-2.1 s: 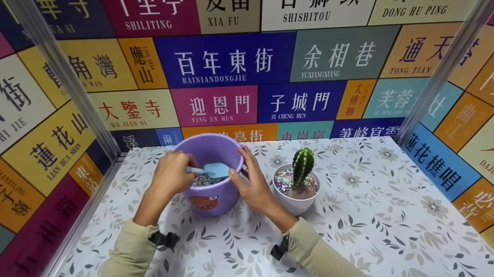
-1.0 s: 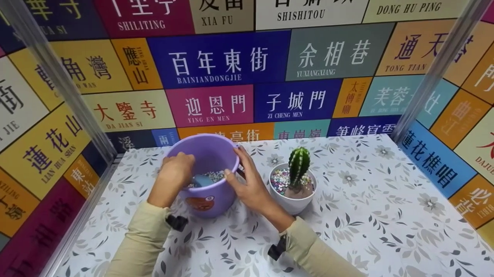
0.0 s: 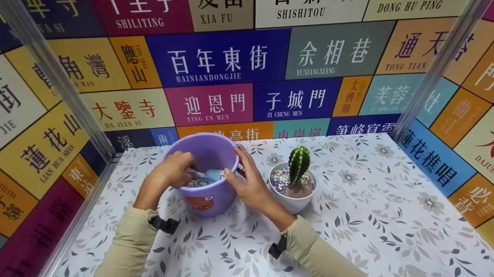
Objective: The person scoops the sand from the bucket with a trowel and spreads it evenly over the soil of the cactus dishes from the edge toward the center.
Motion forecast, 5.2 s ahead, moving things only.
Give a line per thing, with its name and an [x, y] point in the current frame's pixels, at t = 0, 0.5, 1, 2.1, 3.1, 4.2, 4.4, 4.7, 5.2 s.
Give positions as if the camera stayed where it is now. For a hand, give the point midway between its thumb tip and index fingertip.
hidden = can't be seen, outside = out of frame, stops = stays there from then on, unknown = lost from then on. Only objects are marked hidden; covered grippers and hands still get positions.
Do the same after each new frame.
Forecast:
light blue plastic trowel: [209, 175] [210, 167] [205, 163] [215, 161] [245, 172] [256, 178] [258, 180] stops
left hand: [202, 171] [201, 166] [194, 165] [203, 164] [235, 173] [248, 176] [251, 177] stops
right hand: [235, 155] [236, 154] [238, 156] [271, 191] [316, 170] [308, 180] stops

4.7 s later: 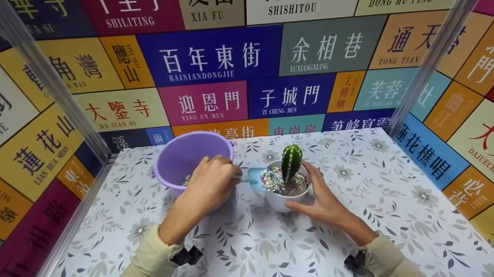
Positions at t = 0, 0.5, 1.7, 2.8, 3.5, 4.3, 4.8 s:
light blue plastic trowel: [252, 178] [253, 179] [251, 175] [248, 174] [251, 177] [262, 189] [270, 192]
left hand: [245, 176] [246, 176] [239, 170] [236, 169] [240, 173] [251, 185] [264, 188]

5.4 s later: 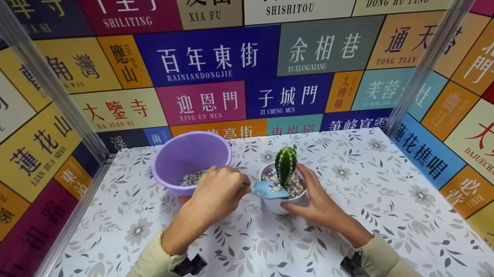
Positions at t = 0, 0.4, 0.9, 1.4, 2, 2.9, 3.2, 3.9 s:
light blue plastic trowel: [264, 190] [262, 189] [263, 188] [270, 190] [264, 190] [256, 183] [248, 176] [216, 159]
left hand: [254, 187] [251, 185] [253, 182] [261, 185] [255, 183] [242, 173] [235, 169] [200, 163]

